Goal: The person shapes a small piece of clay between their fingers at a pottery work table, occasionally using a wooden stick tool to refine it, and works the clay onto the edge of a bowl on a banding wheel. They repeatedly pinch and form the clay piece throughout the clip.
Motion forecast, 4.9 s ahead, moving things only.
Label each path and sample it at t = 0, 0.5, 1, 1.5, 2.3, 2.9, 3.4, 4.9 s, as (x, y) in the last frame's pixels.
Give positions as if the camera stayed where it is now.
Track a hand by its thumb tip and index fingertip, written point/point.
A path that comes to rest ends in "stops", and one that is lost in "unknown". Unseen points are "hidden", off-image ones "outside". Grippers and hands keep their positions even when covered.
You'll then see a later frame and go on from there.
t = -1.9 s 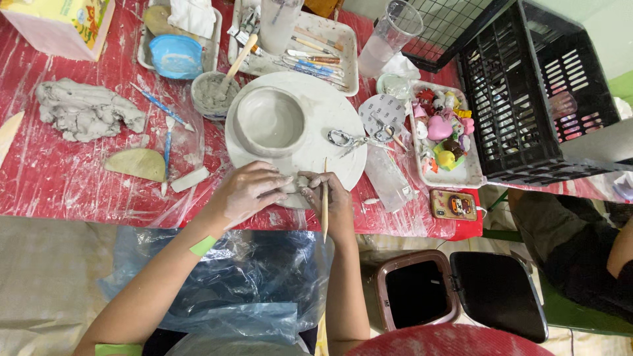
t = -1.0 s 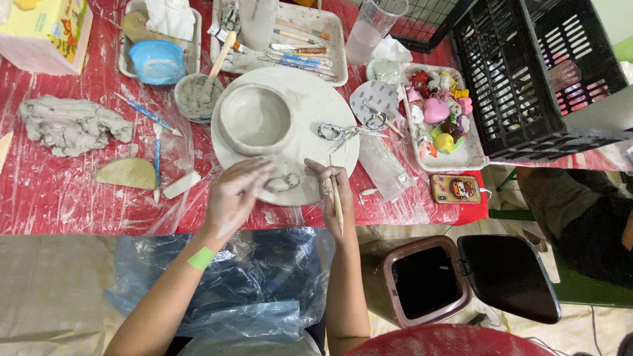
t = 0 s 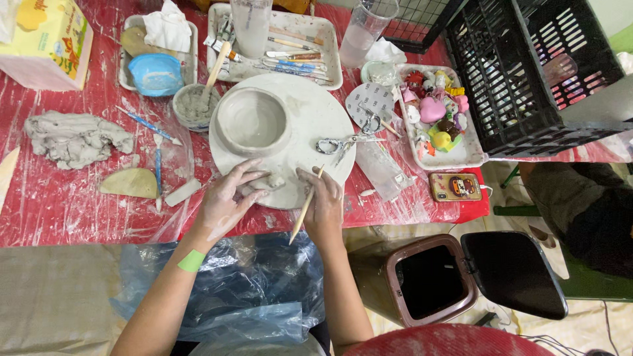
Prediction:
small gray clay figure: (268, 182) (258, 179) (242, 183) (262, 201) (235, 203) (144, 222) (124, 226) (248, 207)
thin wooden stick tool: (307, 205) (325, 201) (324, 212) (303, 225) (333, 164) (311, 164) stops
left hand: (261, 193)/(258, 160) (257, 192)/(252, 173) (245, 198)/(236, 173) (264, 219)/(257, 191) (232, 214)/(238, 195) (140, 219)/(143, 203) (123, 224)/(123, 209) (252, 218)/(251, 194)
right hand: (312, 196)/(303, 173) (317, 182)/(312, 167) (310, 189)/(307, 182) (277, 211)/(288, 198) (334, 178)/(337, 186) (166, 142)/(166, 128) (101, 122)/(99, 110) (307, 197)/(309, 189)

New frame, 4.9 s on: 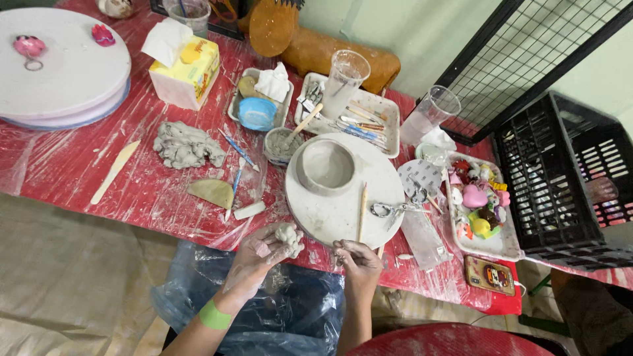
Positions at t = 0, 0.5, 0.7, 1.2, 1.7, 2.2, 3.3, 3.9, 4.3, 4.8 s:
small gray clay figure: (288, 238) (287, 246) (288, 247) (291, 250) (290, 251) (292, 252) (295, 261) stops
tiny pinch of gray clay: (337, 252) (330, 253) (323, 249) (324, 260) (315, 256) (308, 260) (307, 264) stops
left hand: (289, 249)/(292, 227) (289, 264)/(287, 235) (290, 264)/(288, 237) (298, 266)/(294, 240) (295, 267)/(292, 241) (297, 267)/(293, 242) (300, 273)/(298, 250) (299, 271)/(294, 244) (297, 271)/(293, 245) (294, 275)/(290, 251)
right hand: (340, 245)/(343, 237) (333, 246)/(334, 244) (325, 246)/(322, 241) (324, 251)/(325, 249) (315, 258)/(316, 248) (308, 259)/(310, 257) (310, 265)/(311, 258) (310, 271)/(312, 262) (308, 270)/(310, 259) (312, 274)/(315, 266)

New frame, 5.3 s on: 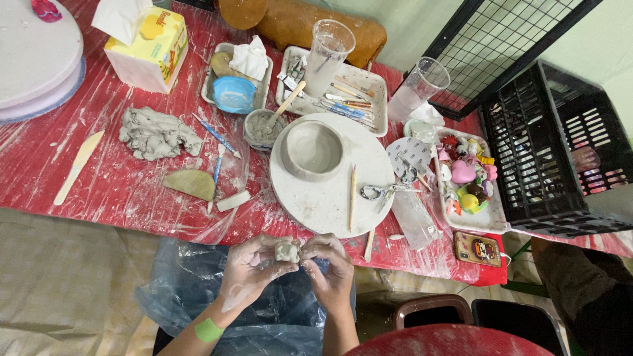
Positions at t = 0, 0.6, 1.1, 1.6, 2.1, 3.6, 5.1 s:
small gray clay figure: (287, 252) (289, 255) (294, 261) (280, 245) (277, 242) (287, 263) (284, 253)
left hand: (291, 269)/(288, 243) (294, 265)/(290, 239) (295, 267)/(290, 245) (283, 263)/(279, 234) (281, 258)/(276, 234) (288, 269)/(287, 250) (288, 271)/(284, 241)
right hand: (301, 260)/(305, 253) (303, 260)/(307, 253) (308, 260)/(305, 254) (345, 209)/(348, 198) (317, 246)/(312, 238) (302, 267)/(309, 256) (338, 246)/(337, 238)

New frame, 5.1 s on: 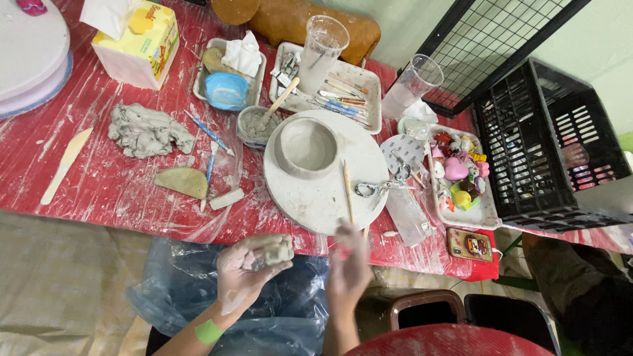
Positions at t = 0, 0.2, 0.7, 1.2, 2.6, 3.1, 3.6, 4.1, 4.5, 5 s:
small gray clay figure: (278, 251) (272, 237) (275, 236) (280, 240) (277, 243) (280, 247) (282, 246) (278, 240) (277, 238) (282, 241)
thin wooden stick tool: (348, 194) (348, 192) (324, 224) (342, 231) (309, 284) (321, 298) (314, 304) (364, 251) (344, 203) (339, 198)
left hand: (283, 269)/(278, 239) (270, 245)/(264, 205) (280, 249)/(271, 206) (290, 256)/(269, 209) (286, 252)/(270, 217) (290, 255)/(274, 221) (289, 256)/(276, 223) (290, 252)/(268, 211) (287, 257)/(275, 213) (282, 255)/(281, 225)
right hand: (333, 244)/(332, 236) (349, 204)/(363, 191) (327, 226)/(326, 222) (338, 232)/(336, 230) (302, 288)/(311, 285) (309, 286)/(317, 281) (301, 291)/(306, 286) (347, 240)/(352, 235) (345, 210)/(347, 183) (299, 258)/(307, 244)

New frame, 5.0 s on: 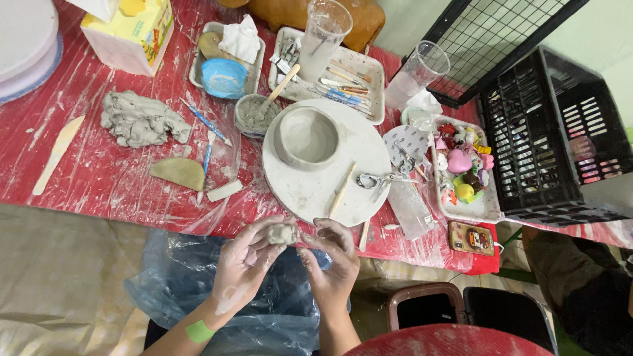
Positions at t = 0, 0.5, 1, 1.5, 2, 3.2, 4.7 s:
small gray clay figure: (282, 234) (288, 243) (288, 245) (288, 248) (289, 251) (286, 243) (291, 253)
left hand: (281, 248)/(281, 218) (285, 255)/(287, 230) (286, 257)/(287, 233) (285, 259)/(283, 236) (286, 262)/(283, 238) (283, 255)/(282, 223) (288, 265)/(287, 238)
right hand: (298, 251)/(307, 237) (297, 253)/(308, 242) (310, 259)/(320, 244) (302, 259)/(316, 249) (305, 255)/(309, 245) (302, 264)/(311, 254) (308, 269)/(318, 252)

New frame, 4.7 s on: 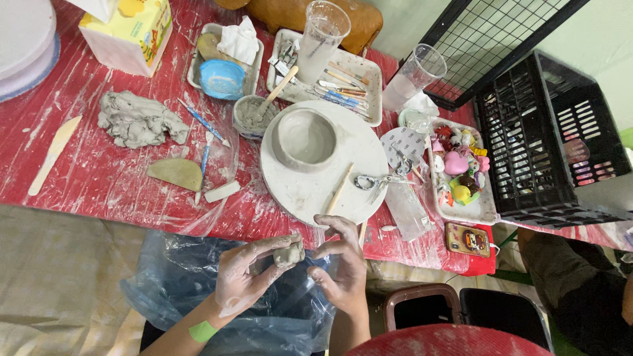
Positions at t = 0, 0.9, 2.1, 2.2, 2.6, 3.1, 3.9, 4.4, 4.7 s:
small gray clay figure: (289, 254) (294, 260) (250, 219) (242, 212) (205, 212) (148, 210) (178, 210) (239, 233) (250, 244)
left hand: (286, 266)/(285, 239) (293, 266)/(290, 255) (250, 227)/(252, 210) (232, 221)/(237, 193) (198, 222)/(197, 192) (145, 216)/(134, 192) (177, 216)/(169, 188) (248, 252)/(236, 207) (259, 262)/(251, 222)
right hand: (306, 269)/(316, 253) (304, 259)/(306, 250) (327, 198)/(327, 201) (309, 177)/(311, 166) (199, 124)/(190, 113) (169, 107)/(168, 95) (234, 159)/(232, 154) (277, 237)/(282, 232) (285, 243)/(282, 237)

